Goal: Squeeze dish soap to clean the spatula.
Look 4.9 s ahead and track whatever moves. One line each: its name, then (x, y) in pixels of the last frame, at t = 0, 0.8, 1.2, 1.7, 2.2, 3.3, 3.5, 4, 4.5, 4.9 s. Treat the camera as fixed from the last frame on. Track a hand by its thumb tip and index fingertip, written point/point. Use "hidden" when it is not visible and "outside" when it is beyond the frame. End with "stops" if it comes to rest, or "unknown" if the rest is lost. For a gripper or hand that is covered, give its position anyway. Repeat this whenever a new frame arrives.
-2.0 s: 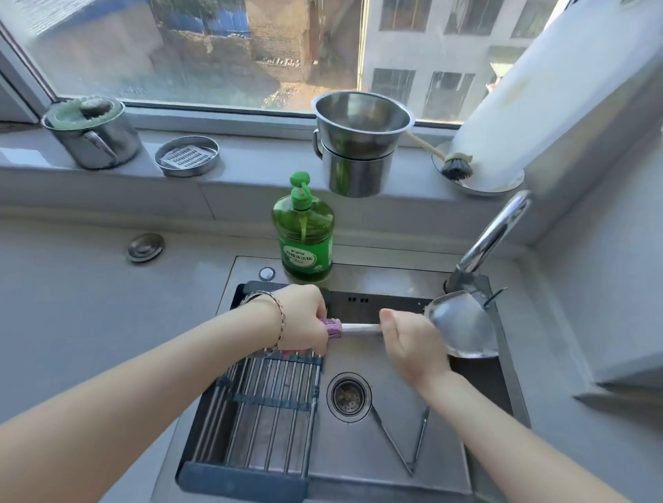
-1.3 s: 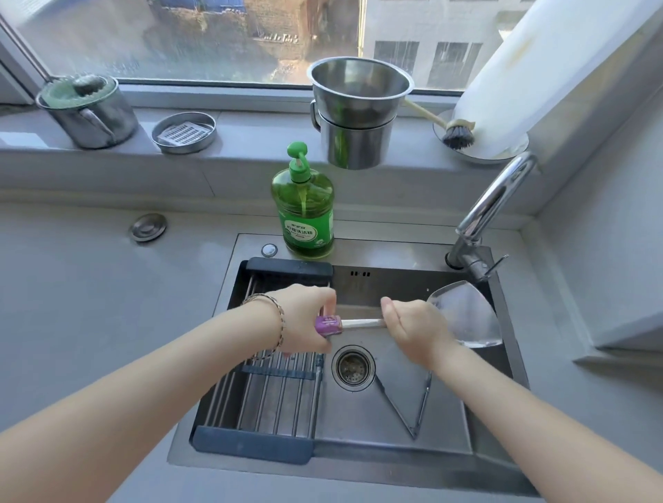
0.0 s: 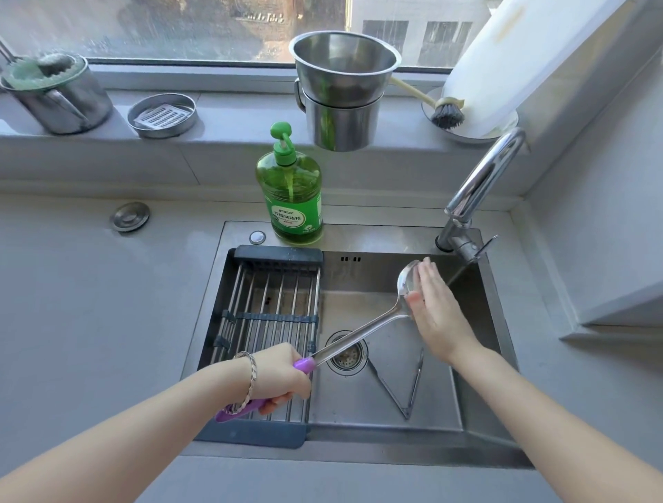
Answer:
metal spatula with purple handle: (334, 348) (333, 314) (287, 262) (282, 250) (285, 248) (278, 252) (288, 248) (307, 288) (311, 311) (313, 311)
left hand: (304, 387)/(294, 391) (351, 315)/(327, 330) (296, 255)/(281, 281) (294, 246)/(272, 268) (297, 244)/(274, 266) (290, 242)/(267, 267) (300, 242)/(284, 270) (333, 279)/(308, 306) (350, 295)/(324, 321) (350, 296)/(323, 321)
right hand: (411, 292)/(418, 256) (396, 253)/(397, 279) (295, 134)/(291, 175) (279, 138)/(277, 147) (283, 140)/(280, 147) (295, 139)/(282, 158) (322, 190)/(310, 203) (341, 313)/(342, 258) (352, 288)/(352, 245) (339, 318)/(342, 266)

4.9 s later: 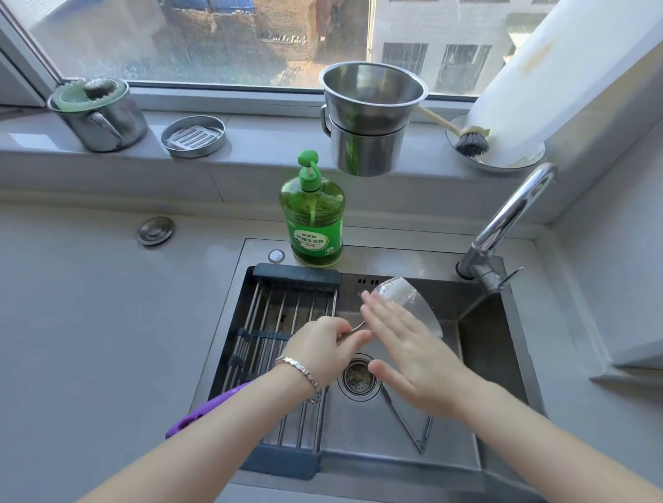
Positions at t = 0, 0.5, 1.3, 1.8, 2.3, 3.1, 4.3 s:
metal spatula with purple handle: (334, 340) (345, 328) (345, 342) (346, 352) (358, 343) (392, 335) (386, 332)
left hand: (371, 327)/(343, 352) (368, 315)/(347, 342) (376, 328)/(351, 354) (365, 354)/(374, 347) (370, 349)/(385, 335) (375, 365)/(364, 379) (375, 375)/(366, 376)
right hand: (361, 352)/(364, 295) (372, 355)/(384, 303) (369, 362)/(358, 292) (353, 376)/(362, 319) (396, 324)/(391, 316) (402, 316)/(401, 301) (381, 326)/(381, 319)

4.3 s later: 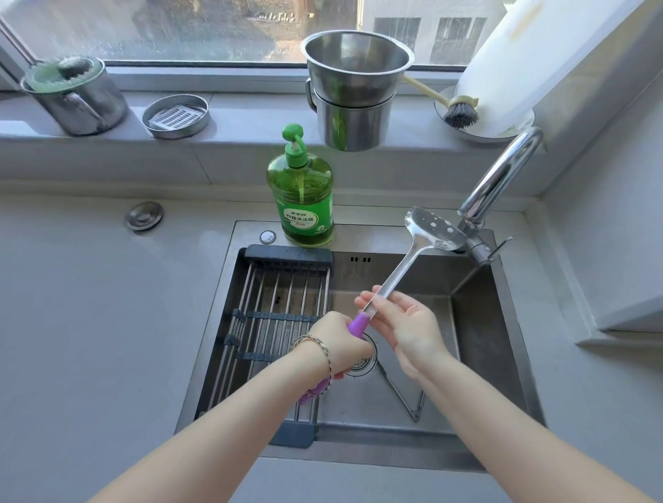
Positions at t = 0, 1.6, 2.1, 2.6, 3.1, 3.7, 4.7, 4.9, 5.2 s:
metal spatula with purple handle: (375, 303) (333, 303) (317, 296) (319, 306) (296, 265) (287, 257) (326, 254) (325, 267) (333, 277)
right hand: (370, 297)/(369, 290) (344, 289)/(366, 341) (383, 315)/(395, 341) (362, 310)/(373, 355) (295, 132)/(289, 170) (289, 131)/(289, 143) (341, 257)/(363, 256) (339, 253)/(370, 297) (361, 286)/(389, 308)

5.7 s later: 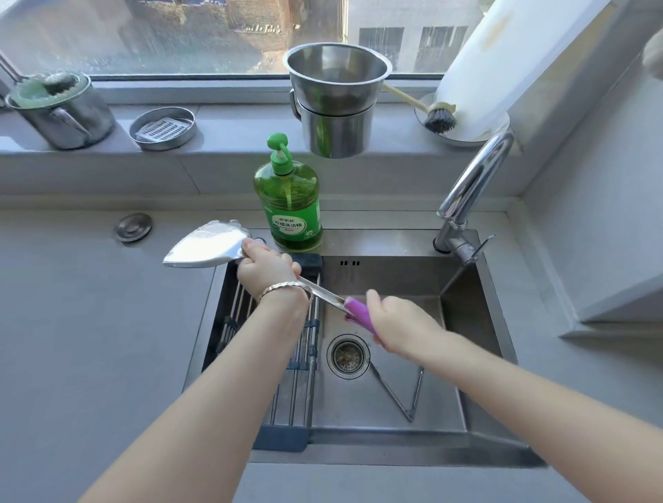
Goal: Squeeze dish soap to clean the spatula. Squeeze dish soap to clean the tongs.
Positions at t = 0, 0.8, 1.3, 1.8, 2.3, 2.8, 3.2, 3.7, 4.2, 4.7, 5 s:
metal spatula with purple handle: (321, 292) (314, 297) (311, 300) (320, 309) (357, 319) (422, 348) (411, 362) (400, 364) stops
stainless steel tongs: (403, 392) (403, 392) (403, 392) (403, 392) (403, 392) (403, 392) (403, 392) (401, 377) (375, 348) (318, 260) (290, 246)
left hand: (249, 240)/(269, 252) (235, 259)/(262, 259) (244, 247)/(259, 258) (254, 258)/(276, 267) (295, 278)/(300, 279) (388, 324)/(394, 328) (358, 328)/(364, 332) (350, 332)/(358, 334) (360, 335)/(361, 337) (320, 266)/(316, 281) (294, 247)/(292, 261)
right hand: (366, 300)/(370, 325) (354, 293)/(358, 280) (358, 312)/(373, 352) (401, 352)/(416, 360) (449, 326)/(446, 353) (432, 358)/(445, 371) (423, 372)/(425, 373) (388, 383)/(391, 379) (369, 349)/(367, 351) (352, 232)/(353, 251) (280, 144)/(282, 181)

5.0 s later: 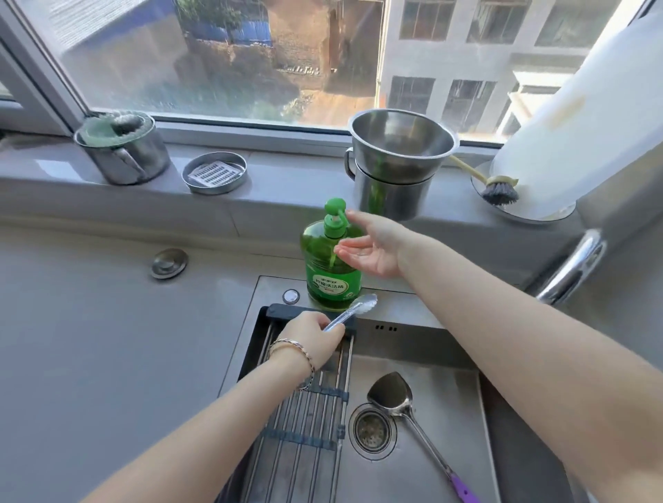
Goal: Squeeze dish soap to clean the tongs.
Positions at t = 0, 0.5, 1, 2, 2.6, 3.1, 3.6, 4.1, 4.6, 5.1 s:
stainless steel tongs: (339, 322) (336, 314) (339, 316) (404, 372) (412, 400) (424, 424) (428, 420) (425, 425) (433, 445) (416, 436)
left hand: (340, 320)/(335, 334) (335, 313)/(330, 332) (340, 318)/(328, 334) (414, 376)/(405, 380) (413, 412)/(405, 412) (427, 433)/(413, 429) (428, 429)/(424, 441) (415, 442)/(434, 445) (413, 367)/(425, 379) (393, 362)/(415, 375)
right hand: (340, 213)/(337, 250) (326, 205)/(326, 220) (324, 208)/(325, 221) (418, 387)/(413, 319) (454, 375)/(443, 329) (443, 386)/(449, 389) (462, 376)/(463, 380) (429, 400)/(439, 397) (422, 401)/(418, 435) (409, 403)/(418, 456)

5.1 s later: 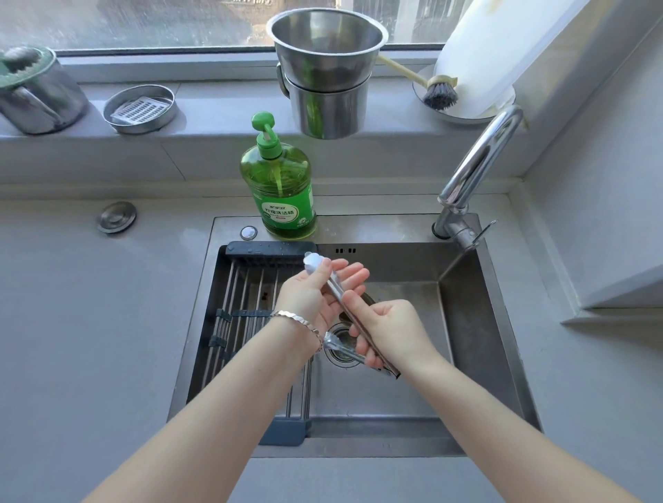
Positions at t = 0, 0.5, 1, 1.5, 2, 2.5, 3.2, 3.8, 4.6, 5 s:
stainless steel tongs: (352, 318) (343, 294) (347, 303) (353, 320) (337, 299) (277, 251) (268, 232) stops
left hand: (330, 262)/(350, 268) (328, 251)/(346, 256) (317, 246)/(340, 249) (353, 314)/(339, 308) (325, 284)/(331, 311) (286, 252)/(286, 272) (272, 231)/(277, 255) (281, 233)/(285, 255) (259, 228)/(272, 256) (262, 224)/(274, 251)
right hand: (344, 292)/(352, 332) (343, 283)/(361, 330) (356, 311)/(345, 327) (369, 304)/(359, 309) (348, 257)/(337, 271) (321, 195)/(314, 208) (260, 133)/(252, 136) (259, 132)/(252, 136) (251, 117)/(251, 142) (255, 119)/(249, 134)

